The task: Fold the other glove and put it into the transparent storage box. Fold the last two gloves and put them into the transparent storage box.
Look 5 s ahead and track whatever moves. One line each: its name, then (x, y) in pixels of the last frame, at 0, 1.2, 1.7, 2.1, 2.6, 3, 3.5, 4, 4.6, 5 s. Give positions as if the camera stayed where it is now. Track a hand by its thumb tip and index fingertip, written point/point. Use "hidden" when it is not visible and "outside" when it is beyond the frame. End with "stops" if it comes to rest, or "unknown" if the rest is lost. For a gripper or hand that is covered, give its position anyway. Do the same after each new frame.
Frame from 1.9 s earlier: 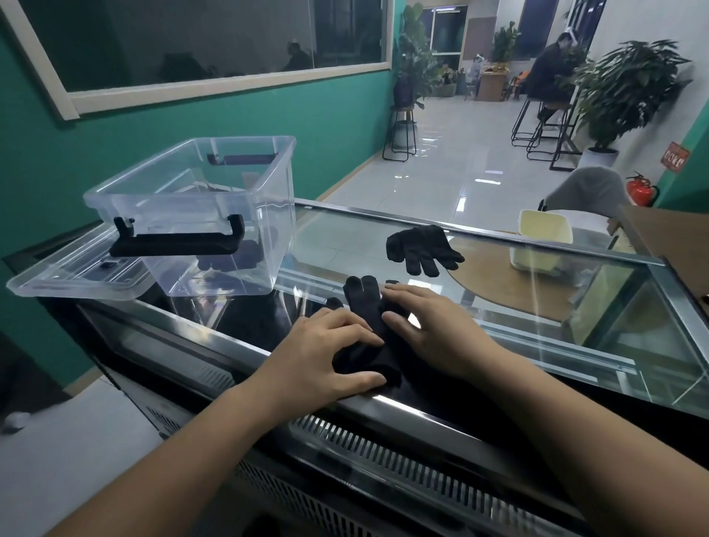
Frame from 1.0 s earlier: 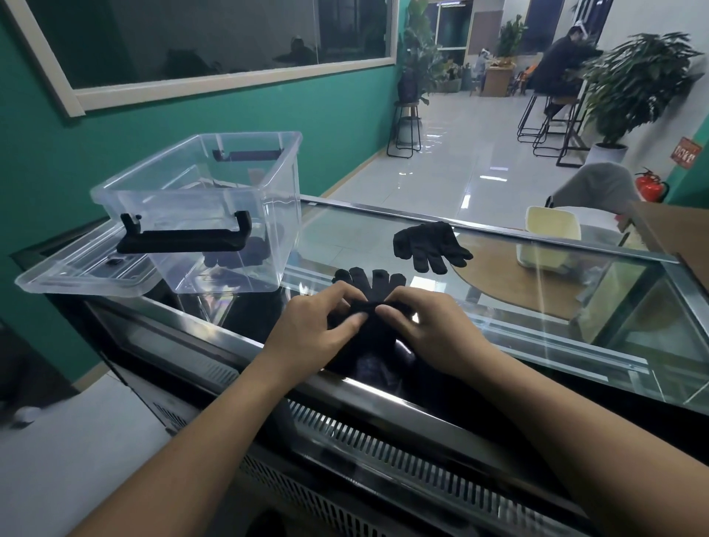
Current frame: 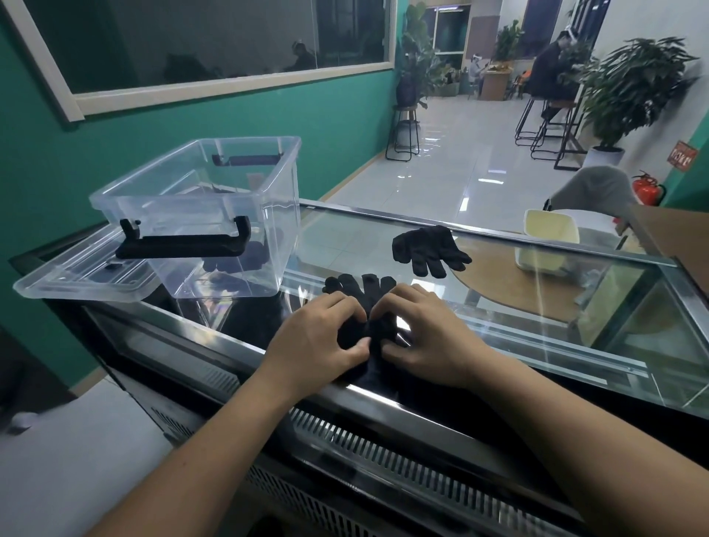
black glove: (369, 314) (372, 322) (368, 324) (366, 323) (371, 324) (377, 328) (368, 314) (302, 156) hidden hidden
left hand: (370, 338)/(362, 322) (369, 329)/(365, 310) (361, 322)/(358, 308) (343, 309)/(342, 304) (361, 326)/(355, 306) (368, 332)/(377, 301) (350, 304)/(365, 281) (279, 150)/(289, 120) (217, 169)/(226, 157) (289, 156)/(299, 146)
right hand: (385, 341)/(377, 325) (390, 313)/(387, 312) (381, 327)/(381, 313) (383, 309)/(392, 301) (392, 314)/(390, 314) (397, 314)/(390, 315) (405, 309)/(396, 310) stops

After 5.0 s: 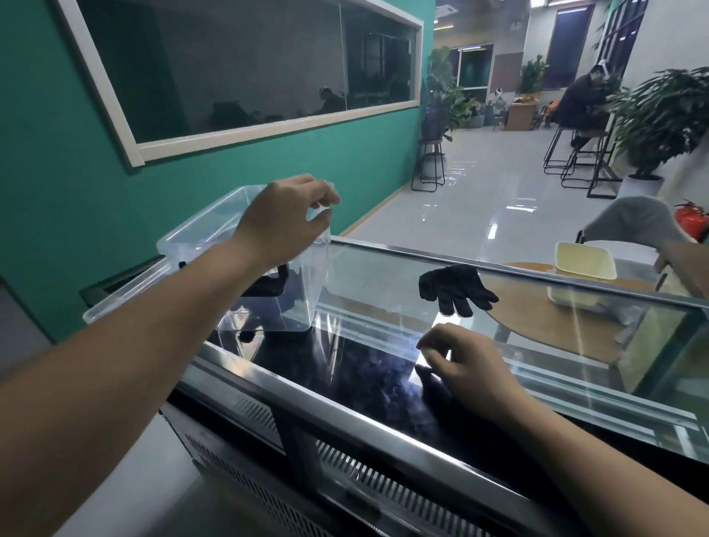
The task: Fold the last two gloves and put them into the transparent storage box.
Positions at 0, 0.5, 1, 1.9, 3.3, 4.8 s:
black glove: (451, 290) (451, 290) (446, 296) (425, 325) (397, 330) (397, 336)
black glove: (459, 285) (459, 285) (456, 292) (440, 317) (413, 328) (443, 336)
left hand: (325, 208)/(334, 199) (421, 303)/(426, 294) (442, 328)/(437, 323) (400, 326)/(398, 330) (377, 296)/(375, 299) (388, 343)/(389, 337)
right hand: (429, 351)/(422, 354) (431, 348)/(424, 350) (454, 332)/(450, 338) (443, 344)/(450, 350) (418, 345)/(429, 330) (436, 345)/(446, 334)

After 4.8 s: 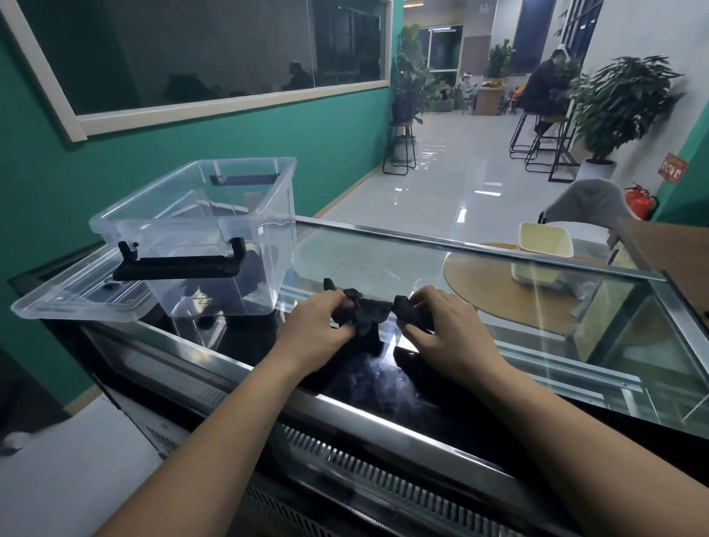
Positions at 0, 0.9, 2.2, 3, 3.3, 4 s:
black glove: (361, 313) (379, 329) (344, 362) stops
black glove: (411, 313) (429, 287) (397, 249) (370, 302) (368, 323) (365, 329)
left hand: (355, 322)/(356, 316) (368, 332)/(375, 331) (381, 237)/(384, 216) (334, 339)/(359, 314) (343, 335)/(357, 333) (354, 340)/(356, 339)
right hand: (402, 322)/(413, 311) (441, 277)/(437, 286) (432, 279)/(428, 294) (404, 229)/(342, 268) (395, 252)/(353, 286) (396, 256)/(355, 289)

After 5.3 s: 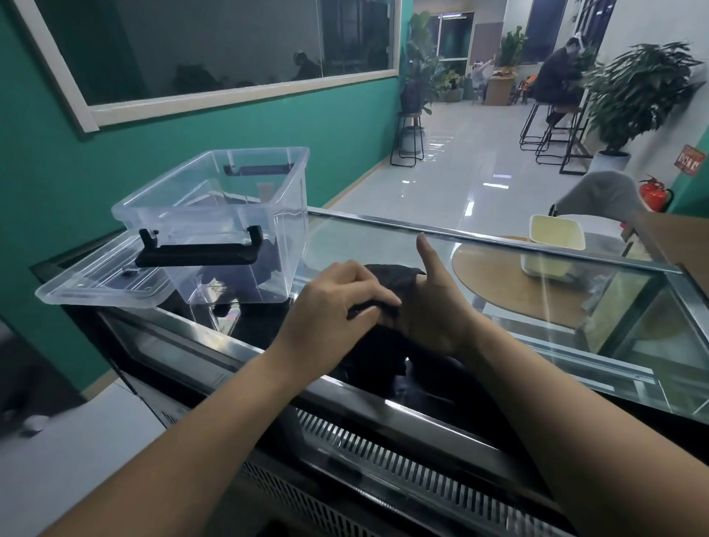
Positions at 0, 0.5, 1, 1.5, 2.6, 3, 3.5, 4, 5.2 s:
black glove: (390, 290) (385, 306) (385, 310) (385, 312) (394, 309) (390, 322) (388, 322) (388, 322) (382, 320)
left hand: (373, 307)/(391, 299) (382, 349)/(394, 337) (379, 340)/(387, 327) (383, 341)/(391, 318) (409, 339)/(410, 316) (374, 290)/(380, 289) (375, 289)/(368, 288) (380, 287)/(379, 277) (395, 368)/(388, 339)
right hand: (413, 237)/(357, 280) (402, 245)/(372, 283) (402, 245)/(375, 281) (418, 243)/(398, 264) (413, 292)/(420, 281) (404, 289)/(415, 280) (396, 299)/(411, 279) (396, 298)/(411, 277) (402, 322)/(394, 319)

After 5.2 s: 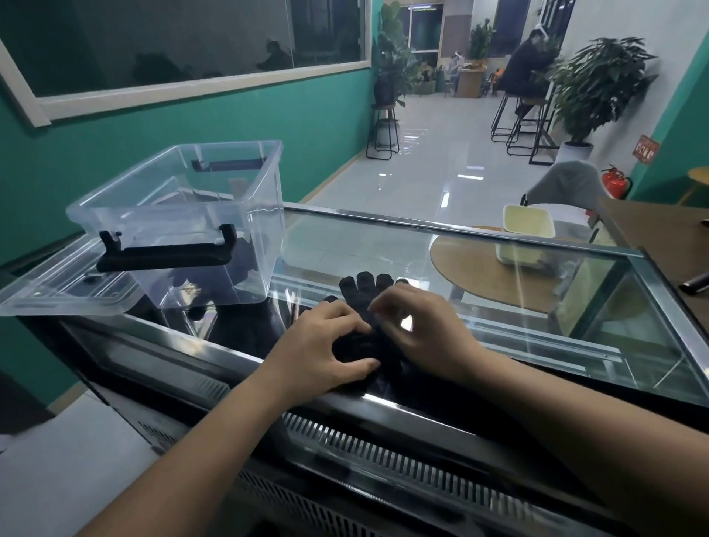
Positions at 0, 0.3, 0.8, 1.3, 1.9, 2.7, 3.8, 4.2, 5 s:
black glove: (359, 328) (363, 326) (359, 309) (360, 318) (359, 318) (358, 317) (363, 314) (367, 320) (355, 319)
black glove: (363, 316) (367, 316) (363, 301) (363, 311) (363, 313) (362, 312) (366, 309) (370, 315) (361, 315)
left hand: (378, 363)/(371, 335) (364, 348)/(363, 332) (351, 318)/(353, 300) (348, 325)/(354, 313) (353, 330)/(353, 317) (336, 311)/(344, 293) (338, 304)/(341, 295) (369, 326)/(357, 294) (349, 310)/(364, 287)
right hand: (383, 316)/(375, 314) (370, 368)/(359, 327) (374, 312)/(378, 294) (378, 316)/(378, 305) (375, 334)/(366, 316) (382, 306)/(386, 293) (376, 304)/(382, 290) (383, 304)/(384, 305) (374, 317)/(362, 303)

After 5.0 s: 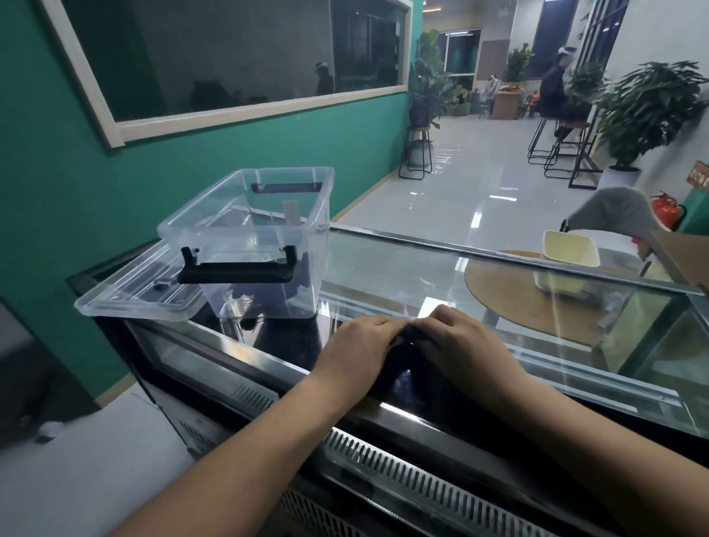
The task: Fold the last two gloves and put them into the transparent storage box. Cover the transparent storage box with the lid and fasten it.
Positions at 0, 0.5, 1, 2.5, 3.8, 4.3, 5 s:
black glove: (404, 341) (332, 196) (261, 210) hidden hidden hidden hidden
black glove: (408, 337) (337, 194) (265, 206) hidden hidden hidden hidden
transparent plastic box lid: (147, 285) (147, 285) (147, 285) (148, 273) (56, 232) (102, 134) (242, 153)
left hand: (396, 332)/(411, 310) (314, 190)/(331, 173) (249, 202)/(261, 195) (142, 301)/(147, 300) (60, 245)/(48, 250) (87, 178)/(62, 165) (192, 203)/(210, 180)
right hand: (420, 340)/(408, 325) (339, 197)/(334, 189) (261, 208)/(267, 207) (331, 301)/(335, 298) (321, 320)/(333, 309) (320, 314)/(331, 309) (320, 311)/(331, 313)

